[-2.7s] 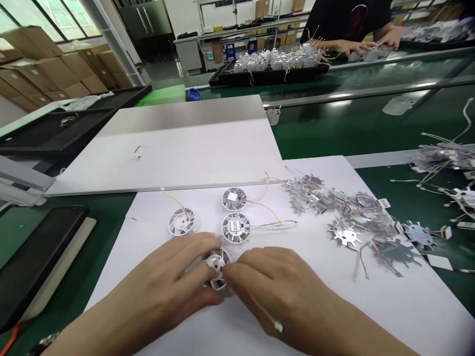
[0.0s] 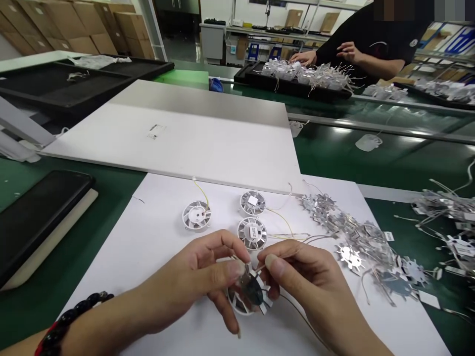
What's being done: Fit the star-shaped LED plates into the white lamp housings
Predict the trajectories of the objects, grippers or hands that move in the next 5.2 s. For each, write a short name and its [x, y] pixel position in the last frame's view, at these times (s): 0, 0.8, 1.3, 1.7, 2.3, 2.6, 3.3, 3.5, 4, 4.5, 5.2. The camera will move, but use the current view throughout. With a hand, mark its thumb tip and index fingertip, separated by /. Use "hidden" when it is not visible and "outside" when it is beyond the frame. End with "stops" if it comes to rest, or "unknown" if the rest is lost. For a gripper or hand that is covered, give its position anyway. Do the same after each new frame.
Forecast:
star-shaped LED plate with wires: [251, 286] [249, 277] [249, 285] [247, 280] [249, 275] [252, 273] [253, 273] [251, 272] [249, 268] [248, 277] [253, 286]
left hand: [244, 266]/[248, 262] [258, 292]/[252, 243] [251, 276]/[260, 256] [246, 267]/[246, 267] [249, 284]/[253, 274] [251, 285]/[254, 275] [252, 277]/[250, 272] [256, 279]/[248, 266] [251, 270]/[238, 260] [251, 281]/[257, 260] [259, 284]/[266, 264]
right hand: [262, 254]/[256, 271] [257, 251]/[256, 279] [260, 261]/[257, 297] [236, 320]/[247, 250] [241, 306]/[254, 264] [242, 298]/[257, 262] [236, 295]/[253, 265] [242, 296]/[251, 252] [261, 266]/[252, 277] [287, 294]/[257, 276] [270, 265]/[259, 282]

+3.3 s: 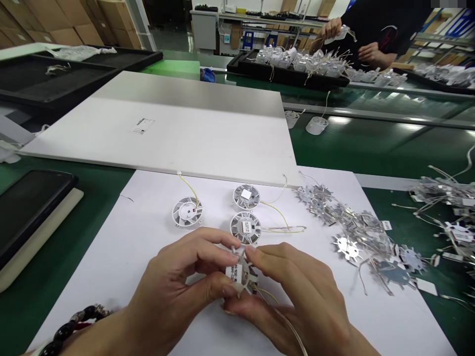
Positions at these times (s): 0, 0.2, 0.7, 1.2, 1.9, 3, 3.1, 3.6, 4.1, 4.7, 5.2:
star-shaped LED plate with wires: [242, 271] [239, 271] [238, 266] [235, 276] [240, 286] [236, 274] [238, 278] [240, 276] [244, 280] [233, 275] [234, 275]
left hand: [241, 275]/[239, 270] [244, 278]/[237, 264] [238, 269]/[225, 259] [236, 283]/[247, 257] [246, 284]/[255, 262] [253, 265]/[251, 259] [252, 264]/[251, 258] [244, 266]/[252, 253] [251, 291]/[251, 285] [239, 285]/[249, 255] [241, 285]/[242, 291]
right hand: [224, 296]/[241, 264] [227, 298]/[239, 249] [252, 262]/[242, 275] [277, 294]/[246, 274] [260, 262]/[247, 281] [275, 284]/[242, 273] [281, 293]/[246, 276] [260, 260]/[237, 264] [260, 269]/[254, 296] [238, 285]/[233, 266] [236, 279]/[240, 284]

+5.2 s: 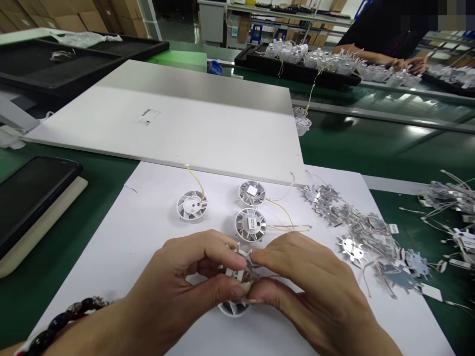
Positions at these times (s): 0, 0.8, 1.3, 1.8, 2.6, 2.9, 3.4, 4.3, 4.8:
star-shaped LED plate with wires: [240, 270] [240, 264] [237, 256] [236, 263] [238, 265] [231, 255] [239, 258] [250, 284] [236, 266]
left hand: [246, 281]/[251, 287] [249, 263]/[237, 252] unknown
right hand: [244, 274]/[246, 280] [260, 260]/[250, 276] [283, 279]/[248, 279] [257, 254]/[243, 266] [244, 270]/[242, 303] [249, 260]/[225, 281] [250, 244]/[251, 294] [245, 290]/[261, 304] [255, 259]/[246, 277]

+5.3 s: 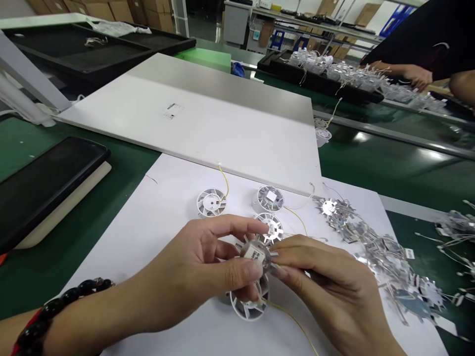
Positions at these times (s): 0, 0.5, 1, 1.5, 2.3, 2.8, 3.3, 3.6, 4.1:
white round lamp housing: [249, 298] [249, 298] [249, 293] [247, 294] [247, 293] [249, 295] [252, 294] [252, 293] [250, 276]
star-shaped LED plate with wires: [257, 257] [263, 262] [262, 292] [255, 292] [255, 292] [259, 293] [262, 292] [261, 292] [255, 275]
left hand: [269, 267]/[268, 234] [281, 267]/[262, 247] [258, 307]/[264, 285] [240, 327]/[255, 289] [239, 315]/[262, 303] [275, 303]/[269, 287] [263, 299]/[267, 286] [260, 301]/[265, 289] [201, 263]/[219, 232]
right hand: [267, 261]/[264, 284] [270, 269]/[266, 276] [259, 292]/[300, 326] [261, 298]/[299, 327] [267, 302]/[282, 324] [276, 306]/[282, 335] [275, 307]/[271, 331] [276, 306]/[269, 332] [263, 291]/[284, 297]

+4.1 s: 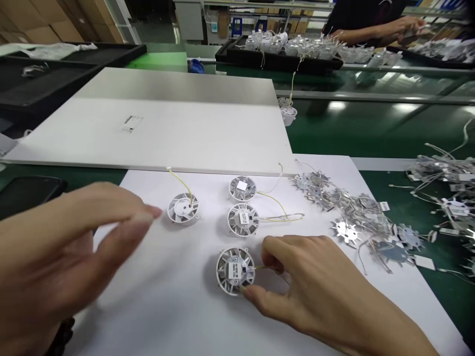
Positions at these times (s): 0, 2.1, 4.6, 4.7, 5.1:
white round lamp housing: [235, 270] [277, 200] stops
white round lamp housing: [183, 209] [236, 291] [227, 315] stops
star-shaped LED plate with wires: [235, 269] [277, 198] stops
star-shaped LED plate with wires: hidden [427, 185] [236, 278] [242, 280] [231, 273]
left hand: [173, 273]/[190, 237] [235, 291]/[258, 293] unknown
right hand: [251, 281]/[271, 282] [425, 146]/[407, 164] [259, 301]/[239, 256] [244, 309]/[240, 282] [225, 301]/[240, 300]

